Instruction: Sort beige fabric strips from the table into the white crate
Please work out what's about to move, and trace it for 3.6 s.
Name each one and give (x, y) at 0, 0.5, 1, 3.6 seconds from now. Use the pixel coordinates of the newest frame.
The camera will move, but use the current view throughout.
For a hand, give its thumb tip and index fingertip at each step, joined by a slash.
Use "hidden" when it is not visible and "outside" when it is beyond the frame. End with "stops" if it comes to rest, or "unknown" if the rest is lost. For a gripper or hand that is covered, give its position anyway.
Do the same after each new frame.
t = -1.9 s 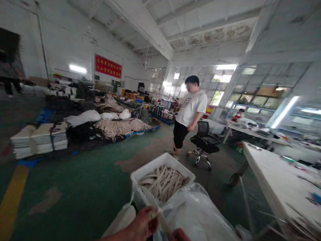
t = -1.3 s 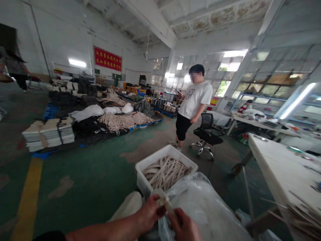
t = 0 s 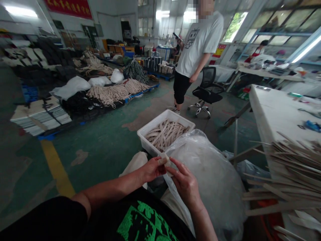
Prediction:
beige fabric strip: (168, 167) (174, 176) (152, 204) hidden
large clear plastic bag: (208, 181) (208, 181) (208, 181) (199, 178)
right hand: (172, 173)/(164, 168) (197, 196)/(186, 189) (197, 167)/(192, 166) (199, 237)/(197, 234)

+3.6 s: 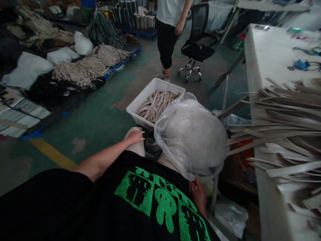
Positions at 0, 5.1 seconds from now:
large clear plastic bag: (191, 137) (196, 122)

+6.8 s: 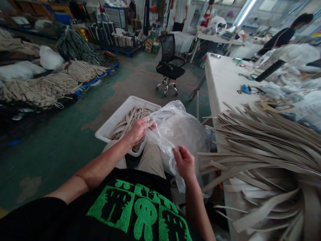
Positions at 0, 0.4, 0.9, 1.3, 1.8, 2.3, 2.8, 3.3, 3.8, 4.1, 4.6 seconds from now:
large clear plastic bag: (177, 141) (169, 151) (165, 150) (165, 151) (166, 148) stops
bunch of translucent white strips: hidden hidden hidden (174, 137) (178, 143) (152, 124) (160, 135) (155, 132) (111, 118) (132, 126) (136, 132)
left hand: (152, 124)/(152, 120) (134, 139)/(132, 139) (132, 142)/(132, 141) (138, 130)/(137, 127) (157, 142)/(156, 140) (162, 152)/(161, 147) (160, 145)/(157, 133) (161, 154)/(165, 154) (108, 99)/(113, 97) (139, 122)/(142, 123) unknown
right hand: (171, 149)/(170, 154) (164, 146)/(158, 151) (168, 130)/(167, 133) (171, 136)/(170, 138) (178, 142)/(177, 141) (169, 130)/(170, 128) (164, 125)/(164, 126) (161, 119)/(161, 121) (162, 135)/(165, 132) (166, 136)/(166, 140) (177, 148)/(174, 147)

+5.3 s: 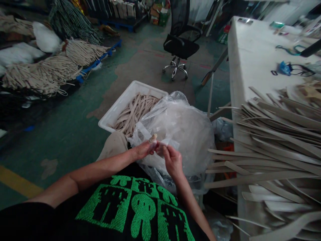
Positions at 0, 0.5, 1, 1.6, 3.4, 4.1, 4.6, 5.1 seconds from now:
bunch of translucent white strips: (145, 134) (157, 133) (150, 141) (142, 141) (114, 136) (73, 113) (120, 134) (128, 138)
left hand: (159, 135)/(161, 147) (170, 120)/(173, 125) (165, 140)/(170, 141) (151, 127)/(153, 126) (125, 117)/(114, 132) (86, 96)/(91, 87) (143, 126)/(143, 125) (161, 135)/(167, 134)
right hand: (163, 146)/(158, 148) (185, 113)/(177, 112) (172, 106)/(167, 107) (157, 153)/(156, 153) (160, 135)/(158, 131) (163, 137)/(166, 134) (172, 135)/(169, 137) (167, 133)/(163, 132)

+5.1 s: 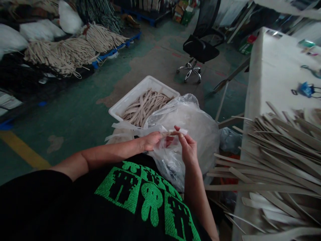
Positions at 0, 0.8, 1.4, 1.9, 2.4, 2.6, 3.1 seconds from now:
bunch of translucent white strips: (138, 131) (143, 131) (137, 132) (134, 130) (138, 127) (139, 122) (86, 105)
left hand: (172, 134)/(177, 134) (172, 140)/(175, 142) (170, 149)/(172, 146) (159, 131)/(161, 128) (151, 126)/(152, 122) (136, 112)/(136, 106) (109, 90)/(113, 86)
right hand: (179, 134)/(174, 132) (168, 123)/(167, 126) (162, 126)/(159, 127) (165, 135)/(170, 131) (154, 141)/(150, 140) (169, 132)/(165, 128) (169, 133)/(168, 131)

